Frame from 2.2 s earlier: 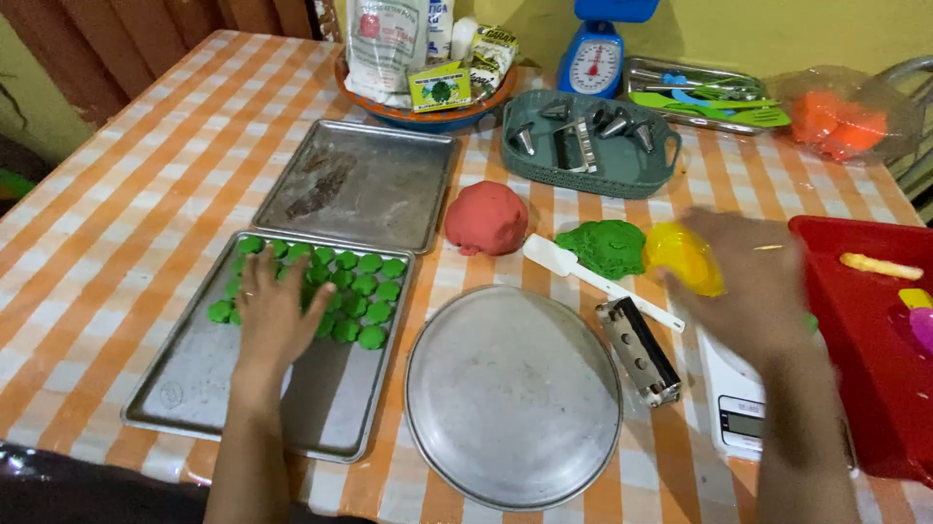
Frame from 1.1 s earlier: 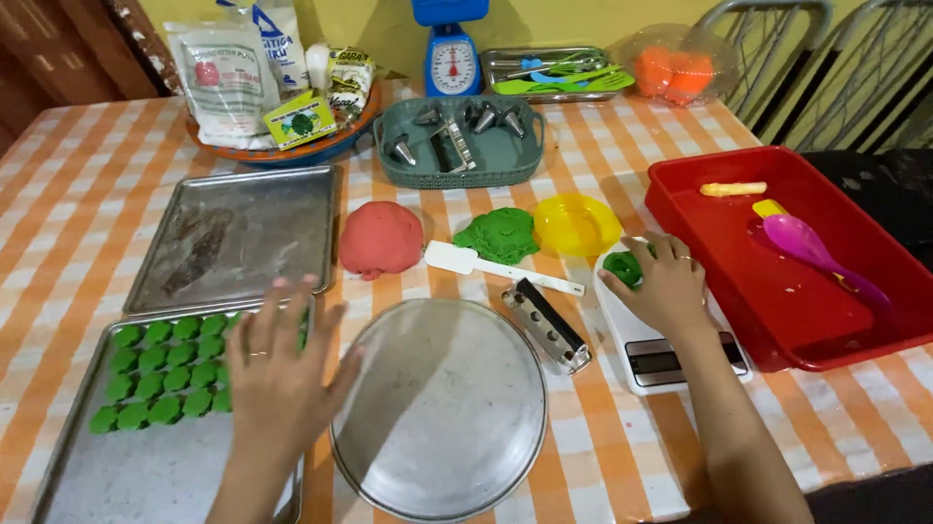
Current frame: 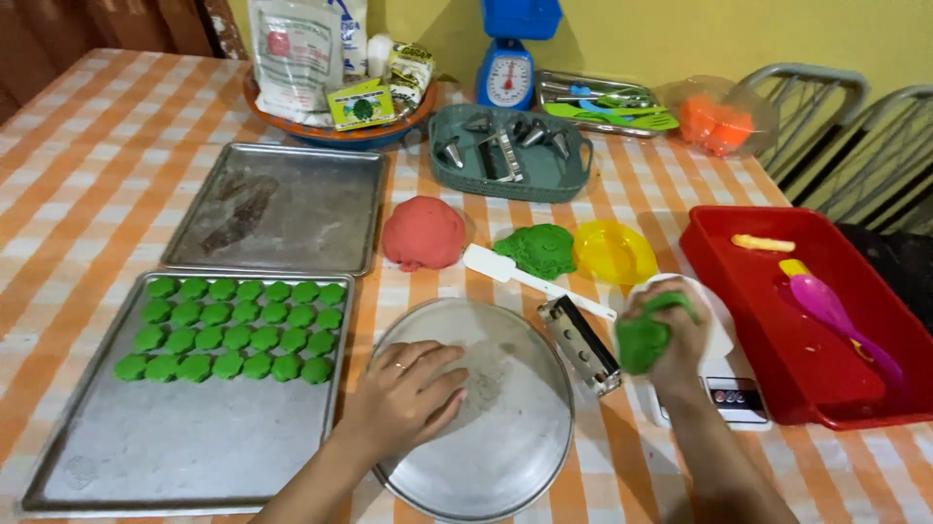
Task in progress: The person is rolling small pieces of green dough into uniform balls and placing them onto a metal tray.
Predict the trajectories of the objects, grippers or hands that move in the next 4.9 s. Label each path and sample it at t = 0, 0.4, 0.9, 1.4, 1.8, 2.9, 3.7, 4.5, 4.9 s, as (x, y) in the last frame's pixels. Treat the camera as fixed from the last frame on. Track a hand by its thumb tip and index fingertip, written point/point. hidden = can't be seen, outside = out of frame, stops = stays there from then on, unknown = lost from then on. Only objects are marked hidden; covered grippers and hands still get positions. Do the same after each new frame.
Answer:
green dough lump: (644, 338) (447, 382) (414, 414) (535, 321) (482, 374) (418, 402) (508, 388) (489, 377) (494, 378)
left hand: (462, 389)/(463, 376) (493, 423)/(472, 349) (452, 392)/(417, 405) (456, 318)/(497, 271) (403, 321)/(455, 291) (392, 312)/(414, 360) (536, 426)/(510, 351) (498, 392)/(471, 405) (492, 377)/(472, 389)
right hand: (656, 311)/(647, 303) (492, 332)/(441, 322) (471, 394)/(421, 359) (529, 321)/(519, 275) (454, 388)/(448, 351) (389, 466)/(396, 380) (488, 344)/(505, 374) (476, 332)/(492, 367) (494, 330)/(491, 358)

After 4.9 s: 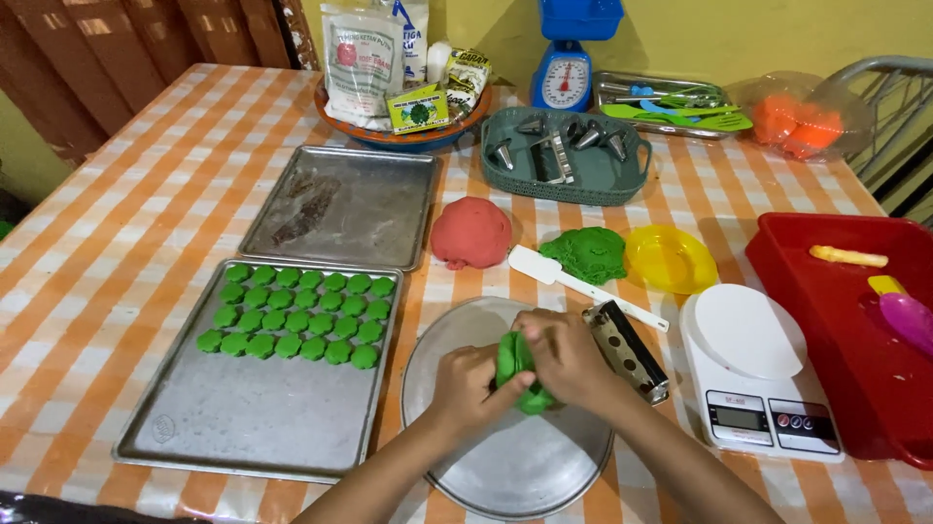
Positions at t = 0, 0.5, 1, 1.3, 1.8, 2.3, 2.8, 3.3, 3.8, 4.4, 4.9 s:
green dough lump: (520, 371) (525, 369) (497, 333) (505, 359) (509, 346) (512, 382) (509, 386) (521, 348) (523, 361) (509, 363) (527, 362)
left hand: (525, 377)/(506, 388) (536, 406)/(517, 381) (515, 360)/(495, 386) (533, 379)/(514, 393) (510, 342)/(497, 356) (510, 347)/(499, 388) (490, 339)/(477, 378) (529, 362)/(525, 353) (520, 352)/(522, 350) (513, 336)/(505, 374) (524, 350)/(510, 391)
right hand: (529, 331)/(527, 360) (538, 310)/(548, 357) (527, 298)/(517, 297) (527, 317)/(532, 349) (523, 312)/(535, 335) (507, 324)/(529, 359) (503, 326)/(508, 349) (538, 299)/(553, 342) (509, 320)/(536, 343) (509, 315)/(516, 351) (503, 309)/(542, 338)

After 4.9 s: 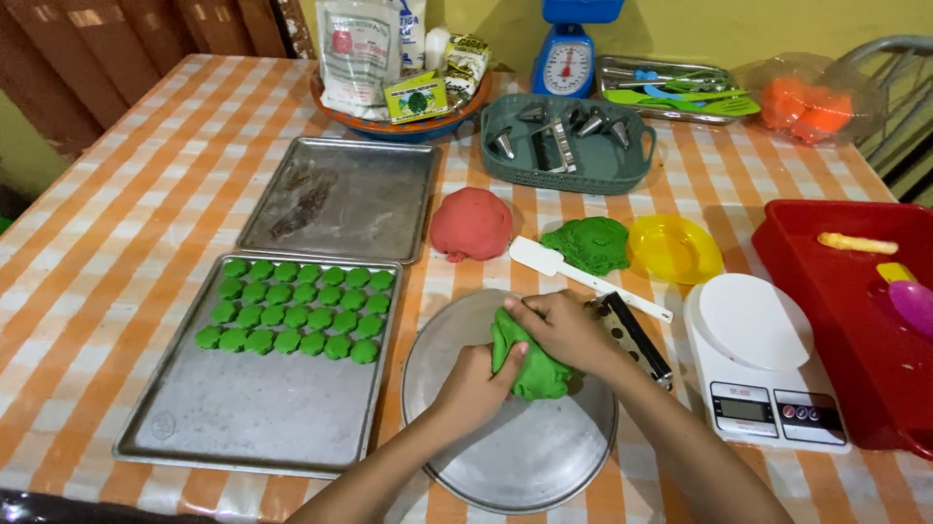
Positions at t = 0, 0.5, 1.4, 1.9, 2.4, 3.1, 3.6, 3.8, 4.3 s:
green dough lump: (529, 358) (519, 376) (525, 359) (525, 398) (521, 399) (514, 392) (510, 396) (519, 399) (512, 363)
left hand: (526, 345)/(512, 387) (497, 403)/(470, 410) (556, 426)/(561, 348) (524, 369)/(514, 307) (514, 391)/(504, 314) (522, 390)/(518, 330) (520, 387)/(516, 338) (517, 391)/(513, 341) (510, 418)/(512, 360)
right hand: (505, 304)/(544, 333) (505, 313)/(515, 314) (491, 343)/(491, 311) (490, 354)/(485, 298) (458, 372)/(455, 308) (478, 361)/(474, 319) (494, 352)/(493, 342) (501, 346)/(500, 346) (486, 407)/(496, 408)

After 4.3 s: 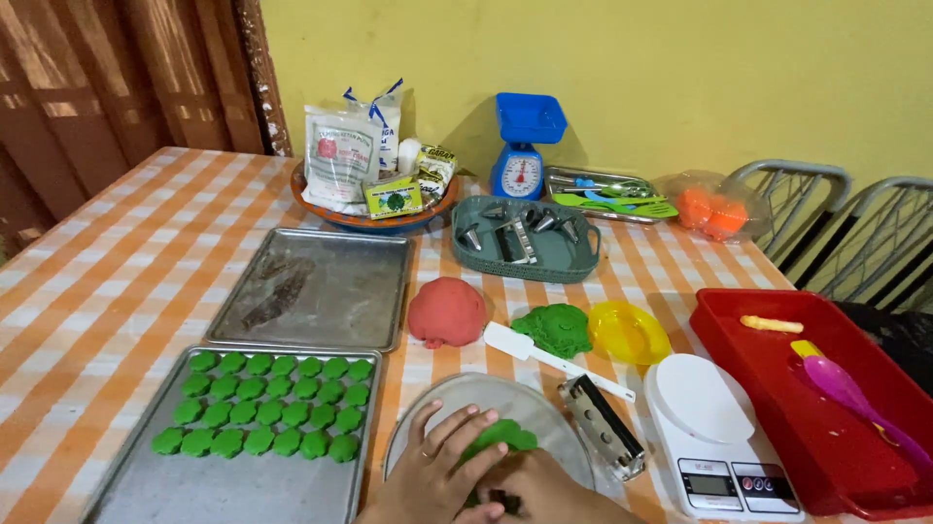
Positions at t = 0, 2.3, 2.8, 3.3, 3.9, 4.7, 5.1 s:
green dough lump: (501, 444) (507, 439) (480, 471) (494, 491) (502, 467) (496, 471) (495, 452)
left hand: (505, 502)/(505, 440) (498, 462)/(492, 424) (487, 449)/(498, 432) (498, 476)/(491, 412) (493, 444)/(470, 470) (490, 432)/(475, 432) (501, 461)/(498, 469)

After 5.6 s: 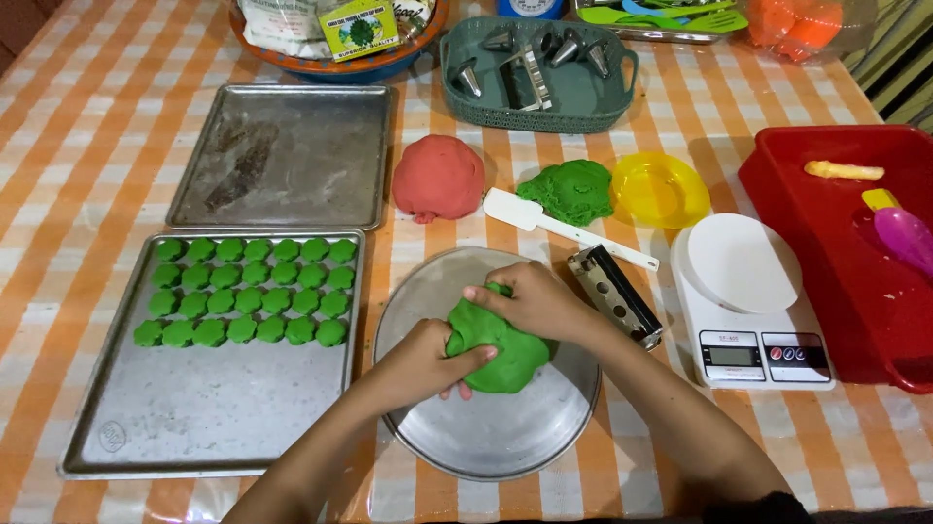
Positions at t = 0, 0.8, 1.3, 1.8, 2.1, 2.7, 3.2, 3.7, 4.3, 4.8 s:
green dough lump: (497, 344) (501, 337) (467, 353) (503, 342) (488, 321) (479, 304) (504, 326) (507, 339) (487, 346) (499, 329)
left hand: (490, 353)/(483, 375) (515, 397)/(487, 286) (508, 423)/(494, 287) (522, 406)/(495, 296) (512, 371)/(505, 349) (481, 328)/(480, 318) (482, 325)/(483, 293) (505, 355)/(478, 293) (469, 324)/(464, 308) (482, 335)/(470, 329)
right hand: (473, 289)/(493, 310) (502, 256)/(490, 242) (436, 380)/(432, 295) (541, 248)/(504, 240) (531, 271)/(517, 261) (492, 331)/(496, 329) (526, 296)/(520, 279) (467, 259)/(459, 244) (453, 278)/(445, 242) (504, 232)/(486, 226)

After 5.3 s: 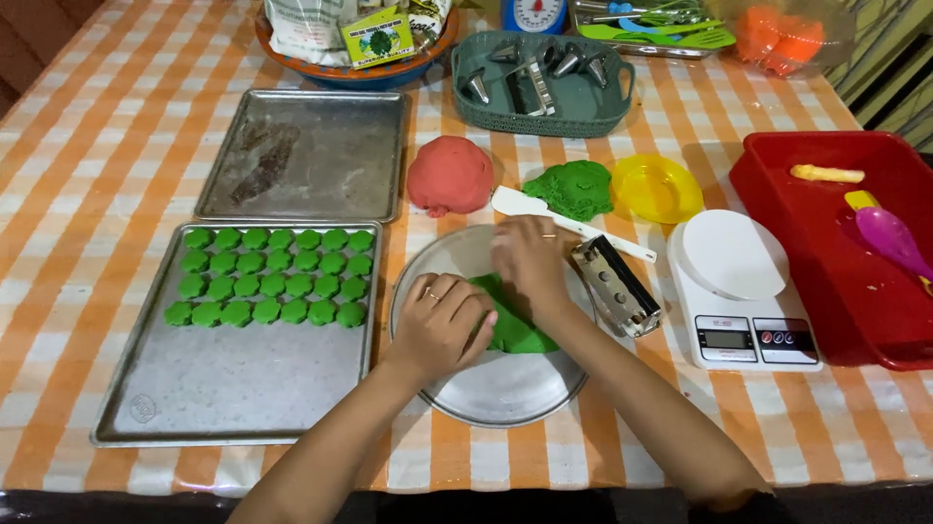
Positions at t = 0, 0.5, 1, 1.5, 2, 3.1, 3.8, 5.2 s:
left hand: (499, 313)/(490, 310) (493, 307)/(483, 304) (493, 306)/(486, 298) (489, 305)/(488, 296) (493, 332)/(489, 312) (511, 377)/(505, 282) (506, 333)/(503, 295) (482, 390)/(476, 352)
right hand: (505, 240)/(496, 238) (475, 253)/(469, 232) (461, 257)/(460, 225) (456, 285)/(450, 263) (427, 332)/(425, 322) (523, 320)/(522, 276) (535, 301)/(530, 278) (506, 380)/(513, 360)

